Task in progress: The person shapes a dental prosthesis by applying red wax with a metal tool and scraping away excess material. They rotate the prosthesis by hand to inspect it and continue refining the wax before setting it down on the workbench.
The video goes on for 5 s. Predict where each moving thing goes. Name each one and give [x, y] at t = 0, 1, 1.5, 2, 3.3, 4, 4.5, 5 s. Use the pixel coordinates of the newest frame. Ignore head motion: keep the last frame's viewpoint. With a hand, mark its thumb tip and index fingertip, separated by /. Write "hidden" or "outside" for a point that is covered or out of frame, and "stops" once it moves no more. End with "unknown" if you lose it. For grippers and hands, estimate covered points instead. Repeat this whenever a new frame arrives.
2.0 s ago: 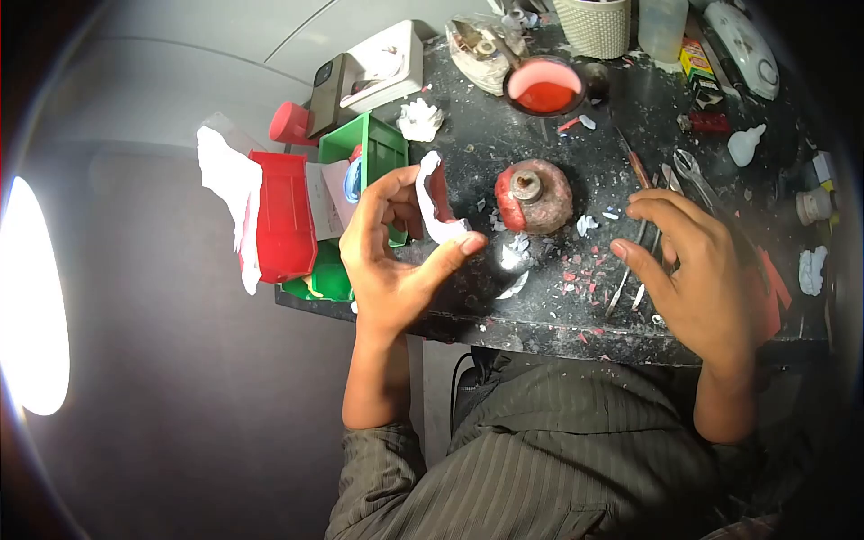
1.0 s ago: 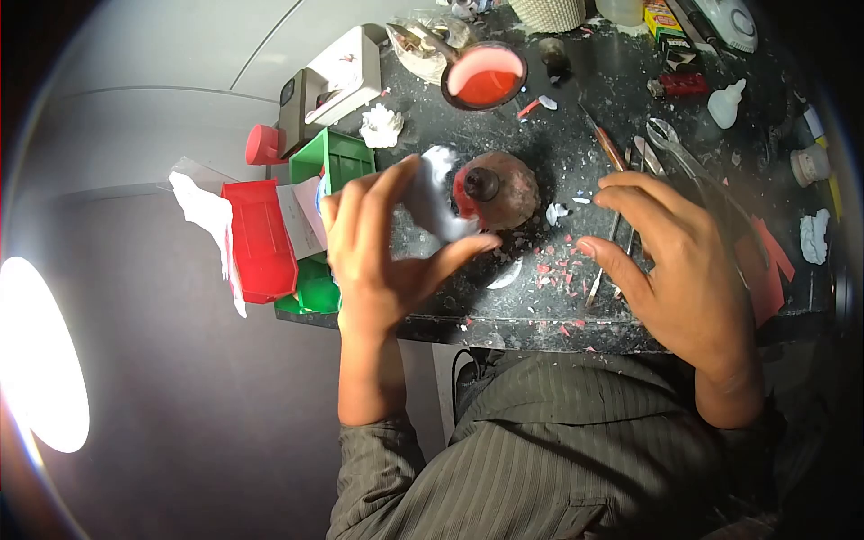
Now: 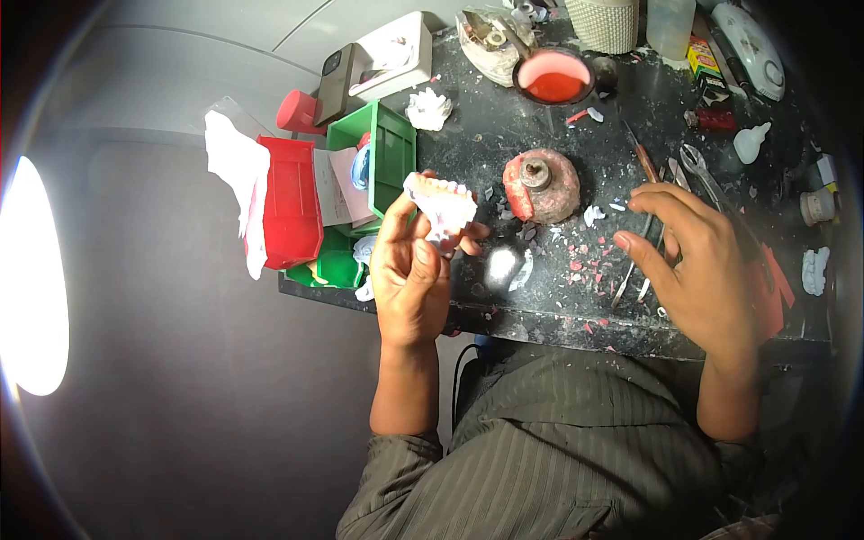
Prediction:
pink wax denture on plaster cast: [443, 208] [439, 156] [446, 151] [426, 162] [423, 182] stops
left hand: [422, 243]/[428, 181] [433, 189]/[435, 140] [457, 179]/[432, 135] [434, 186]/[404, 149] [421, 205]/[415, 172] [409, 202]/[416, 172] [401, 199]/[407, 171] [403, 203]/[408, 176]
right hand: [633, 239]/[645, 203] [645, 236]/[659, 213] [640, 245]/[655, 216] [635, 237]/[646, 198] outside/[655, 520] outside/[726, 522] outside unknown

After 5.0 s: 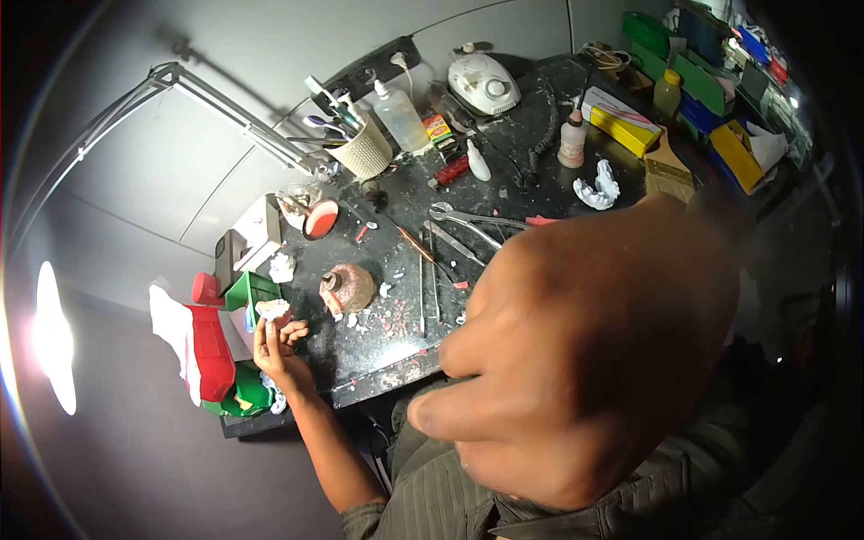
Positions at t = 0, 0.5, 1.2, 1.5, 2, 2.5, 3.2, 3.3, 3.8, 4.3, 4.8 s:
left hand: [267, 324]/[270, 310] [268, 326]/[268, 310] [258, 340]/[266, 317] [268, 329]/[281, 308] [264, 340]/[279, 320] [273, 328]/[279, 310] [268, 334]/[278, 311] [270, 334]/[278, 312] [280, 331]/[284, 311] stops
right hand: [531, 431]/[520, 398] [501, 453]/[465, 394] [479, 537]/outside [442, 519]/[397, 524] [431, 496]/[404, 491] [393, 516]/[309, 517] [431, 434]/[350, 482] [394, 390]/[334, 463] [393, 471]/[346, 504] [416, 477]/[368, 500] [413, 503]/[393, 526]

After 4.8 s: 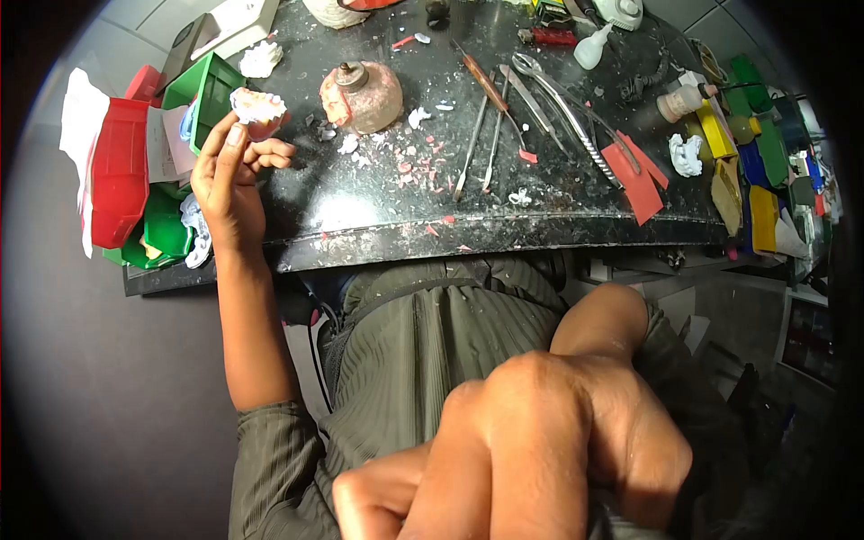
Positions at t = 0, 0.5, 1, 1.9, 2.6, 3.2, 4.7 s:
pink wax denture on plaster cast: [259, 112] [260, 112] [236, 113] [247, 116] [248, 115] [265, 75] [301, 146]
left hand: [235, 130]/[253, 104] [235, 135]/[252, 107] [215, 138]/[232, 106] [225, 134]/[238, 103] [209, 141]/[247, 110] [282, 102]/[252, 63] [261, 187]/[293, 150]
right hand: [670, 537]/outside outside [684, 515]/[590, 514] unknown

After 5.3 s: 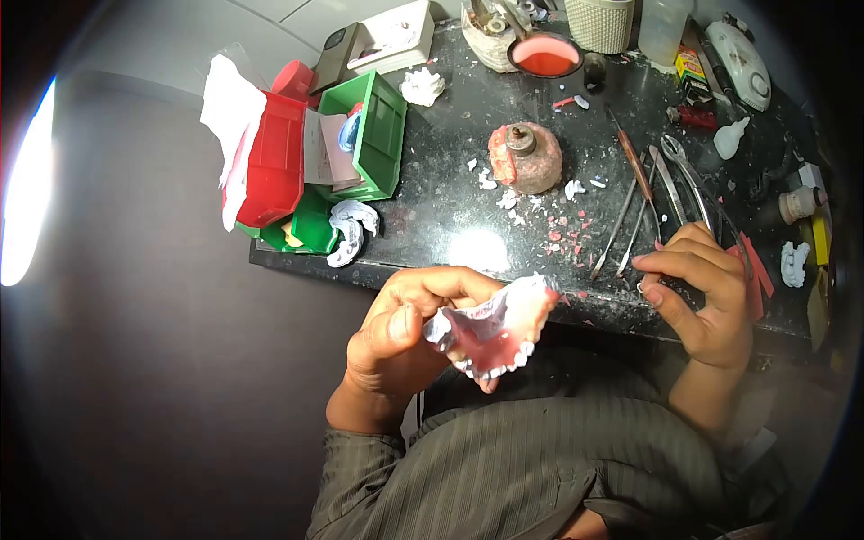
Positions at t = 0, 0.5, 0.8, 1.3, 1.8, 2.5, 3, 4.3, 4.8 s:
pink wax denture on plaster cast: [493, 328] [481, 351] [462, 343] [453, 287] [435, 230] [422, 185] [430, 129] [508, 132] [444, 171]
left hand: [380, 313]/[512, 309] [360, 309]/[511, 336] [374, 274]/[505, 331] [370, 250]/[499, 233] [472, 267]/[396, 201] [395, 208]/[388, 164] [440, 150]/[414, 111] [539, 186]/[478, 105] [403, 199]/[426, 150]
right hand: [650, 292]/[649, 267] [650, 291]/[648, 265] [651, 293]/[647, 264] [652, 291]/[648, 262] [649, 288]/[647, 263] [654, 289]/[651, 263] [656, 298]/[657, 269] [655, 310]/[658, 277] [653, 301]/[657, 269]

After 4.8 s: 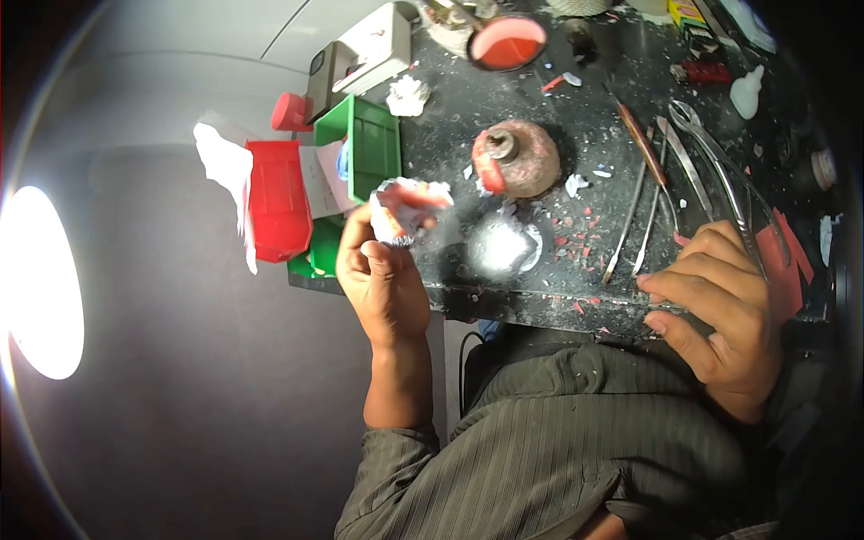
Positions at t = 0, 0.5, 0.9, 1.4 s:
pink wax denture on plaster cast: [408, 211] [403, 315] [422, 338] [427, 339]
left hand: [359, 260]/[395, 186] [313, 320]/[408, 281] [346, 305]/[423, 296] [367, 284]/[421, 288]

